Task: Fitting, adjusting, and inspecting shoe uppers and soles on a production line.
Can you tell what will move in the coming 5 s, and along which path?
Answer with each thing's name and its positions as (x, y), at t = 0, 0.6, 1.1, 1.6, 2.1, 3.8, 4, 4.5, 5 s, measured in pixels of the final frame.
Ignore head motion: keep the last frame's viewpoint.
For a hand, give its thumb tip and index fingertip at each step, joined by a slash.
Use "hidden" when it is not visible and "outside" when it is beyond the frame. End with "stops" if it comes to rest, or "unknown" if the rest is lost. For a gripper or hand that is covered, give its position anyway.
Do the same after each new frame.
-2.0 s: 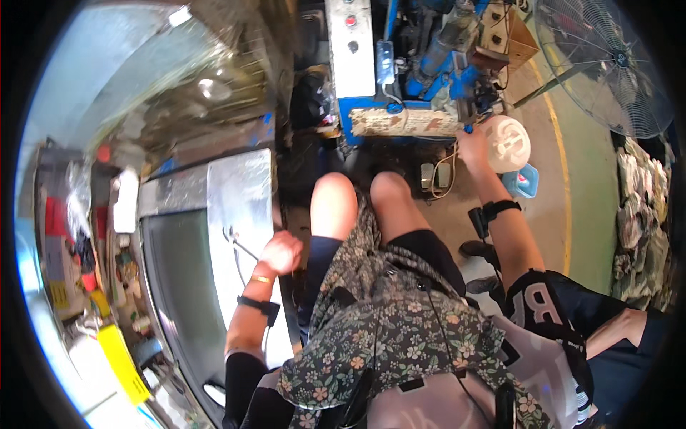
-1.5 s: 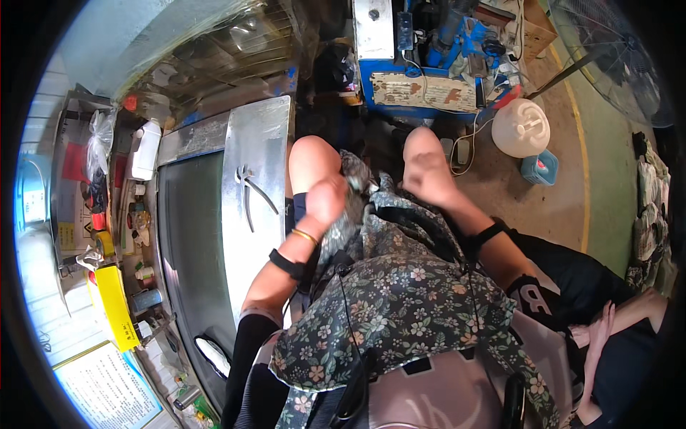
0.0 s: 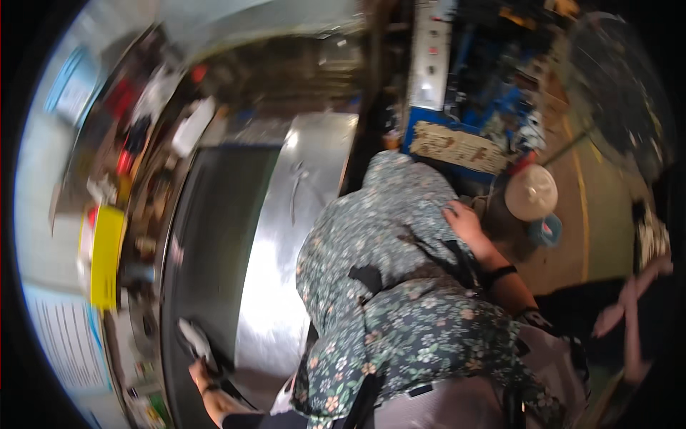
black shoe with white insole: (197, 343) (256, 299) (393, 189) (383, 219) (380, 212) (368, 211) (356, 213) (364, 217) (374, 214)
left hand: (204, 357)/(205, 364) (194, 267)/(198, 264) (373, 252)/(351, 214) (370, 201)/(356, 170) (369, 195)/(356, 167) (353, 183)/(348, 185) (347, 188)/(335, 184) (334, 163)/(355, 164) (368, 173)/(366, 166)
right hand: (446, 210)/(449, 203) (435, 200)/(438, 188) (393, 139)/(395, 127) (361, 187)/(354, 173) (396, 157)/(397, 147) (374, 193)/(378, 183) (364, 198)/(375, 181) (376, 198)/(378, 183) (374, 161)/(361, 165)

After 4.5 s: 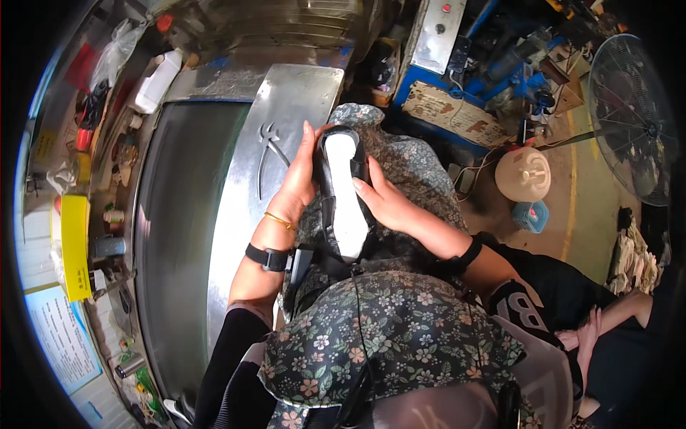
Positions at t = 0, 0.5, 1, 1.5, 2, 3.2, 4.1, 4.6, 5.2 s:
black shoe with white insole: (344, 193) (355, 196) (355, 197) (398, 212) (344, 114) hidden (306, 43) stops
black shoe with white insole: (177, 411) (177, 411) (177, 411) (177, 411) (177, 411) hidden (162, 321) (175, 298) (392, 183)
left hand: (313, 126)/(339, 128) (353, 141)/(352, 130) (362, 150)/(355, 129) (386, 234)/(403, 195) (294, 177)/(281, 158) (397, 173)/(399, 163) (187, 335)/(170, 352) (188, 307)/(192, 312) (338, 193)/(339, 157)
right hand: (360, 173)/(364, 152) (363, 127)/(347, 129) (371, 141)/(359, 125) (434, 185)/(406, 167) (382, 93)/(370, 88) (408, 192)/(409, 172) (415, 183)/(412, 166) (413, 190)/(415, 170) (359, 150)/(372, 113)

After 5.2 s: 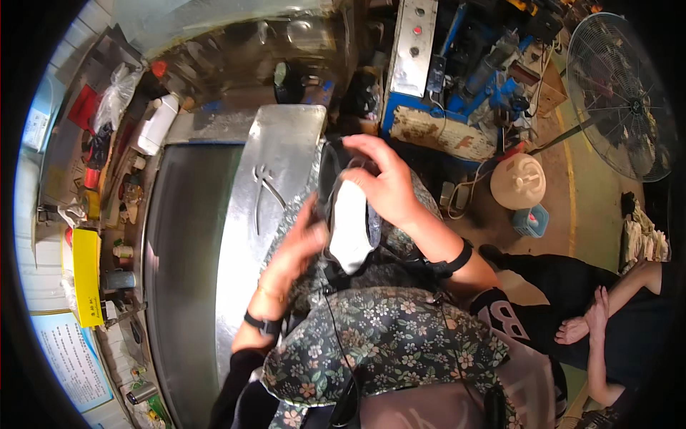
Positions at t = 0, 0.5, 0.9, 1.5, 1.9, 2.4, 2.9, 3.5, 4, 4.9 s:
black shoe with white insole: (347, 209) (364, 217) (360, 219) (347, 223) (348, 214) (345, 207) (328, 216) (323, 216) (328, 211) (332, 232)
left hand: (322, 222)/(323, 190) (355, 180)/(364, 176) (339, 188)/(346, 176) (337, 193)/(328, 178) (341, 185)/(329, 171) (306, 174)/(315, 166) (310, 211)/(301, 205) (327, 166)/(332, 159) (340, 176)/(341, 161) (346, 177)/(345, 161)
right hand: (337, 182)/(345, 147) (379, 194)/(365, 166) (353, 188)/(337, 172) (362, 200)/(349, 214) (347, 198)/(359, 196) (349, 203)/(351, 189) (327, 217)/(349, 184) (346, 163)/(335, 154) (345, 174)/(336, 159) (350, 257)/(348, 232)

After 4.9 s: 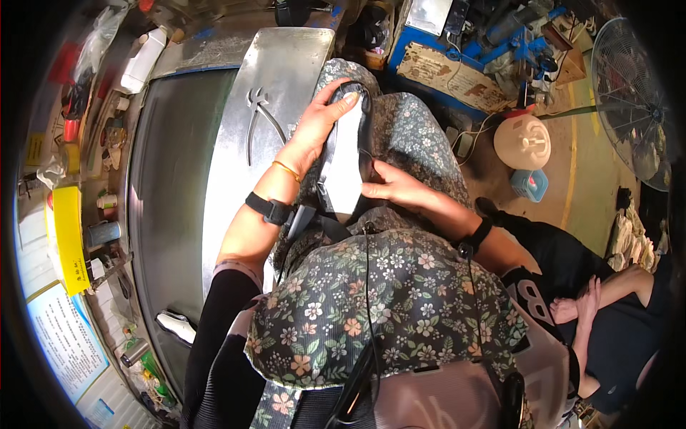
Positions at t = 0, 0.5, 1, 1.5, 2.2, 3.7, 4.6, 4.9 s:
black shoe with white insole: (346, 153) (402, 166) (352, 150) (372, 142) (355, 149) (332, 36) outside outside
left hand: (357, 98)/(355, 82) (432, 176)/(441, 144) (276, 144)/(277, 110) (361, 85)/(371, 92) (329, 112)/(342, 111) (282, 119)/(262, 104) (280, 129)/(262, 112) (374, 145)/(373, 119)
right hand: (354, 189)/(352, 161) (449, 117)/(415, 127) (421, 125)/(387, 134) (384, 115)/(391, 105) (386, 102)/(367, 104) (364, 40)/(361, 30) (405, 147)/(410, 114) (446, 128)/(469, 91)

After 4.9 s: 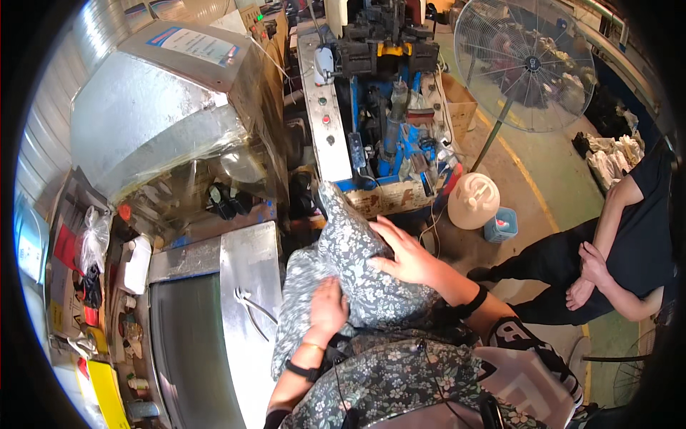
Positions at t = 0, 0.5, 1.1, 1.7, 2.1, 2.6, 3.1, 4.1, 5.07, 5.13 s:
left hand: (342, 300)/(332, 281) (347, 315)/(340, 300) (351, 313)/(345, 295) (351, 323)/(348, 304) (347, 318)/(343, 303) (349, 325)/(346, 317) (354, 316)/(352, 308) (352, 289)/(342, 267) (369, 288)/(349, 252) (367, 289)/(347, 254)
right hand: (372, 267)/(375, 229) (349, 287)/(339, 253) (352, 288)/(342, 262) (350, 293)/(342, 272) (341, 296)/(333, 275) (353, 290)/(349, 270) (369, 258)/(367, 253) (361, 269)/(363, 265) (357, 264)/(360, 264) (355, 265)/(357, 264)

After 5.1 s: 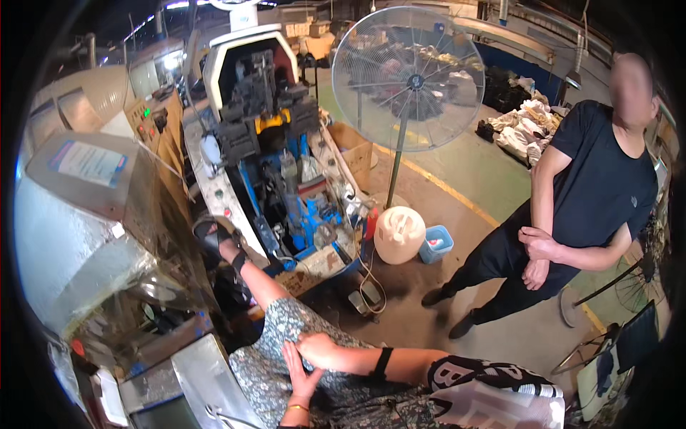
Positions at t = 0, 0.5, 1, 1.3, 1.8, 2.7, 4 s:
black shoe with white insole: hidden hidden hidden hidden hidden outside (281, 418)
left hand: (325, 368)/(290, 344) (323, 366)/(290, 341) (329, 366)/(294, 341) (328, 358)/(285, 337) (298, 387)/(274, 371) outside (267, 397)/(250, 386)
right hand: (303, 350)/(304, 348) (300, 349)/(300, 345) (306, 337)/(305, 340) (310, 330)/(309, 322) (314, 332)/(310, 328) (234, 401)/(214, 376) (282, 395)/(283, 384)

